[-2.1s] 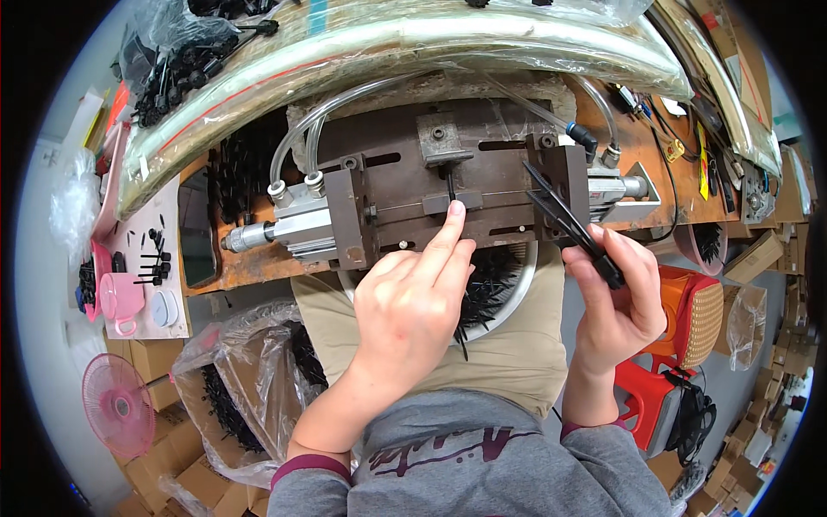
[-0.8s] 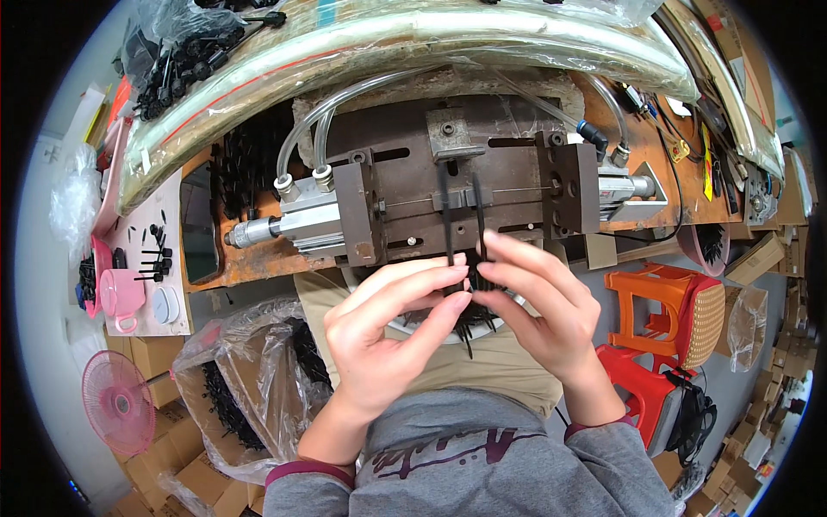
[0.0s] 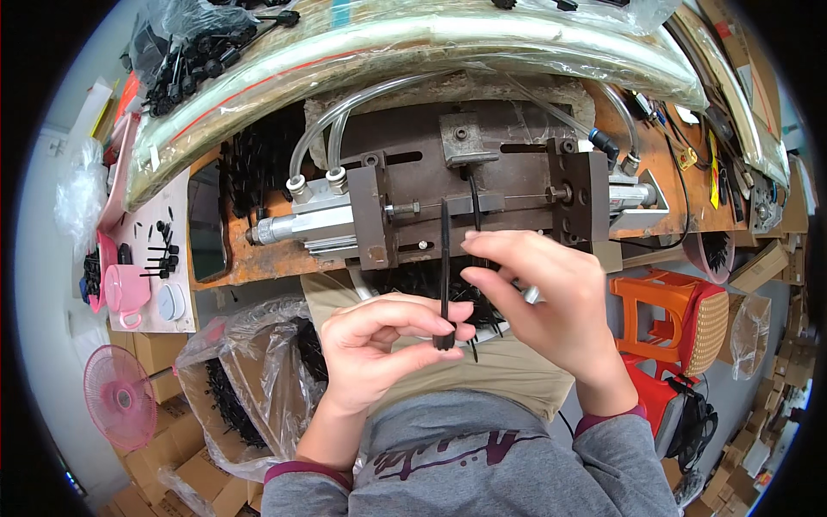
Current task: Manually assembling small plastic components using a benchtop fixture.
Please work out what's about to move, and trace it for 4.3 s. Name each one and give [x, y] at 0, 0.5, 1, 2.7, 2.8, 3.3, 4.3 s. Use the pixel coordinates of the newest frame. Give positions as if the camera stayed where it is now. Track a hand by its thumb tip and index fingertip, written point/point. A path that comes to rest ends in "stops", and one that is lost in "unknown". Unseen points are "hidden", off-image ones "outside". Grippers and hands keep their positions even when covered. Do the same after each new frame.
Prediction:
black plastic stem with knob: [445, 274] [471, 296] [454, 292] [193, 280] [195, 278] [136, 299] [180, 193]
left hand: [445, 352]/[443, 324] [466, 381]/[461, 343] [437, 368]/[433, 347] [189, 290]/[185, 290] [190, 289]/[185, 288] [136, 298]/[137, 288] [181, 195]/[178, 203]
right hand: [481, 273]/[478, 243] [480, 247]/[459, 242] [442, 226]/[434, 238] [367, 327]/[356, 317] [369, 328]/[357, 319] [383, 328]/[373, 320] [418, 343]/[409, 333]

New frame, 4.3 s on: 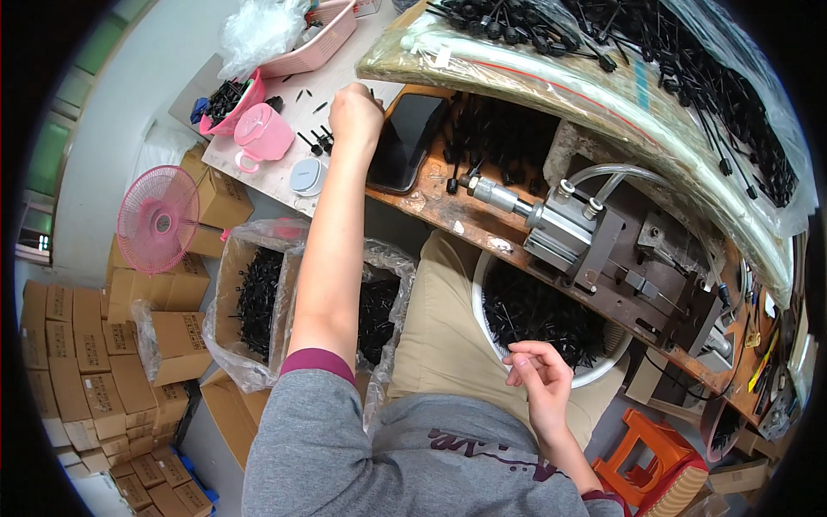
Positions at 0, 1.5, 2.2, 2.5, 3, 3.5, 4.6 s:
black plastic stem with knob: hidden [731, 214] [637, 271] [636, 273] [627, 294] hidden hidden
black plastic stem with knob: hidden [750, 204] [747, 237] [702, 281] [646, 293] [636, 272] hidden
left hand: [377, 100]/[367, 104] [730, 227]/[735, 208] [604, 333]/[619, 318] [602, 334]/[618, 317] [586, 352]/[606, 335] [565, 396]/[576, 374] [551, 398]/[554, 390]
right hand: [517, 358]/[513, 346] [745, 219]/[752, 203] [727, 266]/[747, 240] [671, 321]/[696, 303] [621, 359]/[637, 337] [606, 334]/[620, 321] [637, 61]/[659, 37]

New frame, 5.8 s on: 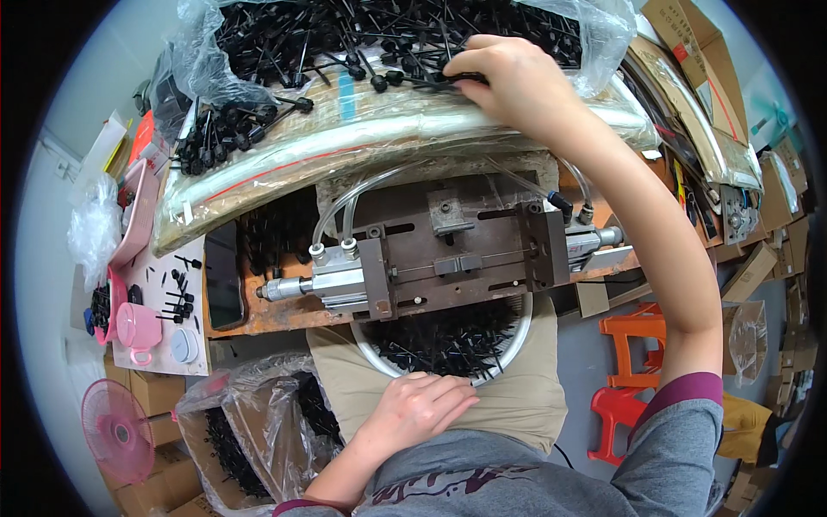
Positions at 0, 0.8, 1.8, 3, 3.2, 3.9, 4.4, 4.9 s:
black plastic stem with knob: hidden [537, 100] [454, 253] hidden hidden hidden hidden hidden
black plastic stem with knob: hidden hidden [540, 291] [456, 260] [456, 253] [462, 290] hidden hidden
black plastic stem with knob: hidden hidden [557, 296] [550, 270] [562, 270] [511, 292] [493, 324] [497, 325]
left hand: [471, 402]/[468, 394] [478, 303]/[472, 249] [462, 319]/[463, 300] [467, 332]/[465, 310] [466, 323]/[467, 301] [490, 370]/[506, 345] [483, 394]/[486, 366] [480, 395]/[484, 368]
right hand: [456, 83]/[450, 69] [561, 91]/[541, 79] [562, 301]/[568, 288] [568, 284]/[563, 245] [575, 293]/[557, 276] [508, 320]/[506, 313] [508, 286]/[488, 294] [508, 298]/[495, 302]

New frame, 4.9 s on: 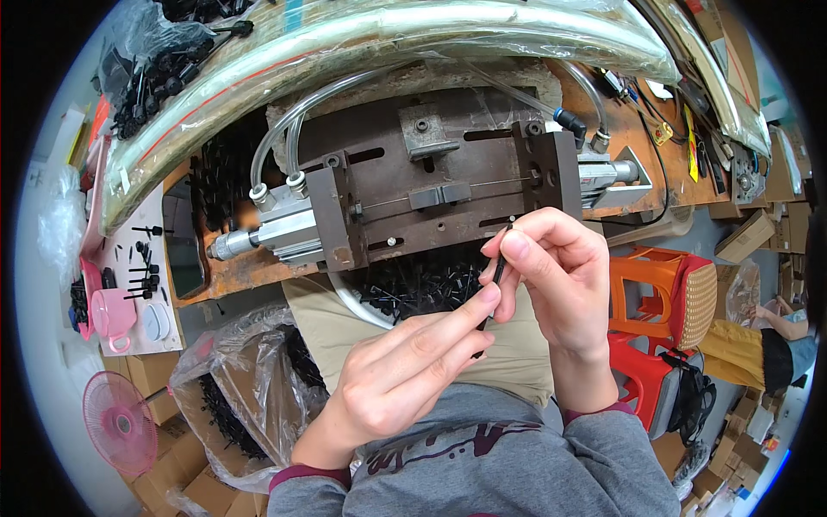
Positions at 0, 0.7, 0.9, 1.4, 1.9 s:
black plastic stem with knob: [495, 282] [437, 182] [437, 179] [441, 215] hidden
left hand: [472, 359]/[477, 328] [450, 269]/[448, 245] [451, 268]/[451, 242] [483, 325]/[492, 278] [469, 357]/[484, 335]
right hand: [507, 241]/[491, 246] [491, 282]/[484, 268] [484, 300]/[480, 287] [552, 197]/[557, 174] outside

